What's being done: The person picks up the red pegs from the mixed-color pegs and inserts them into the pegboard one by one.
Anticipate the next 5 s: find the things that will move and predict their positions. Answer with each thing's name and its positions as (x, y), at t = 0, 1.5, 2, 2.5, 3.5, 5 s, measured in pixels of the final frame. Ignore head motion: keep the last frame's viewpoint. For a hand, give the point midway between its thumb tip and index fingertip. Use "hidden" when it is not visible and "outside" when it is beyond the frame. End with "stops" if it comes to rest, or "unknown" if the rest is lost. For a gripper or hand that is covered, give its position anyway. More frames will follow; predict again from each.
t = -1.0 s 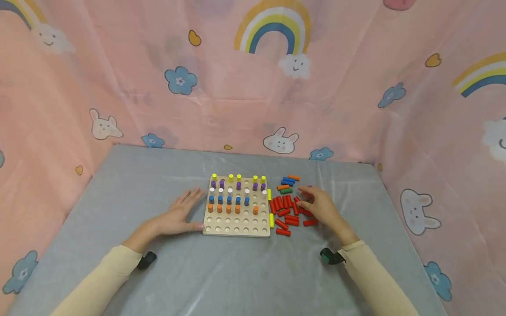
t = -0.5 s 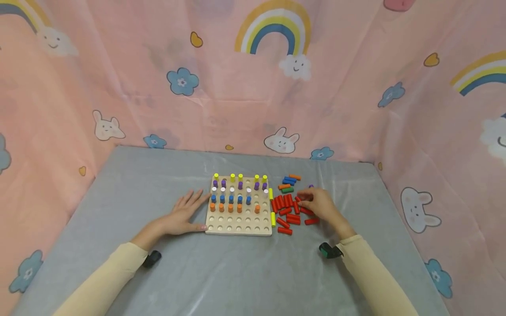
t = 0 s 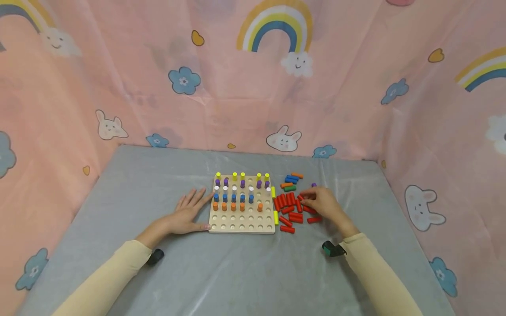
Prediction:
red peg: (301, 198) (293, 193) (284, 193) (276, 196) (257, 202) (231, 207)
right hand: (307, 198) (297, 194) (289, 194) (281, 198) (262, 203) (237, 209)

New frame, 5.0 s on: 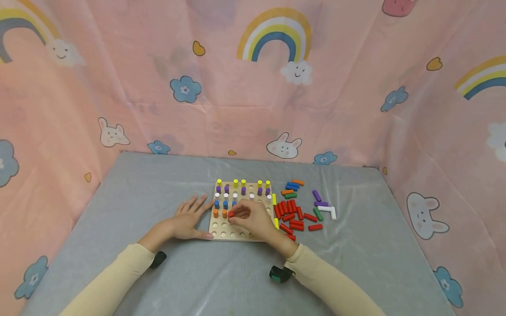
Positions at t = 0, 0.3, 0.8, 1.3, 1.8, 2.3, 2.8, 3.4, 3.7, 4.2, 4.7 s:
red peg: (232, 213) (226, 214) (221, 215) (217, 219) stops
right hand: (237, 215) (233, 216) (227, 218) (222, 220) (220, 221) (221, 220) (221, 220) (221, 219) (222, 219) (226, 215) (240, 213)

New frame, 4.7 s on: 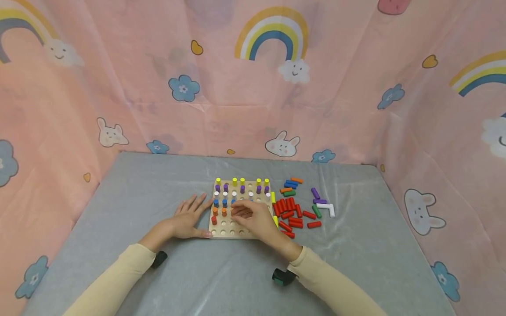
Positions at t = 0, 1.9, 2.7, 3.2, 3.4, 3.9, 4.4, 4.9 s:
red peg: (285, 226) (285, 226) (284, 226) (283, 225) (283, 224) (274, 221) (266, 218) (259, 215)
right hand: (239, 212) (289, 224) (289, 226) (289, 226) (288, 225) (280, 222) (272, 219) (264, 216)

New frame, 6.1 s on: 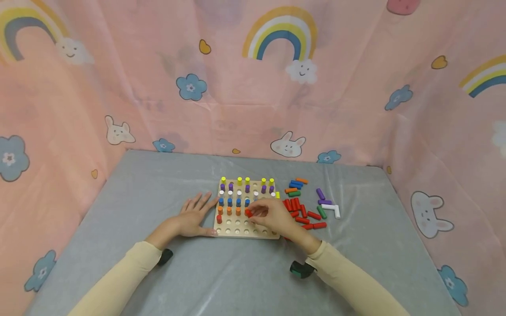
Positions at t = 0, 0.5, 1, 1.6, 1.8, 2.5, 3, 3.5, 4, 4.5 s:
red peg: (249, 213) (244, 213) (240, 213) (234, 213) (231, 213) (230, 215) stops
right hand: (255, 214) (251, 214) (245, 214) (240, 214) (238, 214) (235, 215) (235, 217) (235, 218) (238, 214) (251, 213)

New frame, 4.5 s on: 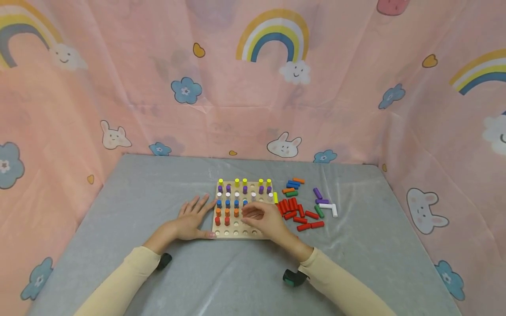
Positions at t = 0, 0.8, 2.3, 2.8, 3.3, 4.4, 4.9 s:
red peg: (300, 220) (300, 220) (300, 220) (300, 221) (298, 221) (289, 216) (276, 218)
right hand: (248, 214) (272, 214) (304, 217) (303, 220) (302, 222) (295, 217) (280, 219)

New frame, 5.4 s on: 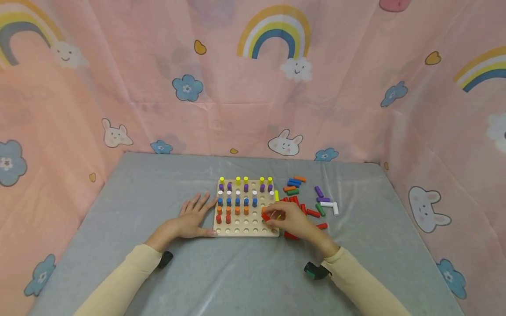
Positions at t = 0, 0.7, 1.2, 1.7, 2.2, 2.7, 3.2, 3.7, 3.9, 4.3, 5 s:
red peg: (266, 217) (255, 214) (247, 212) (241, 213) (238, 216) stops
right hand: (271, 218) (261, 215) (252, 213) (246, 215) (243, 217) (243, 218) (243, 219) (242, 218) (244, 217) (255, 213) (278, 215)

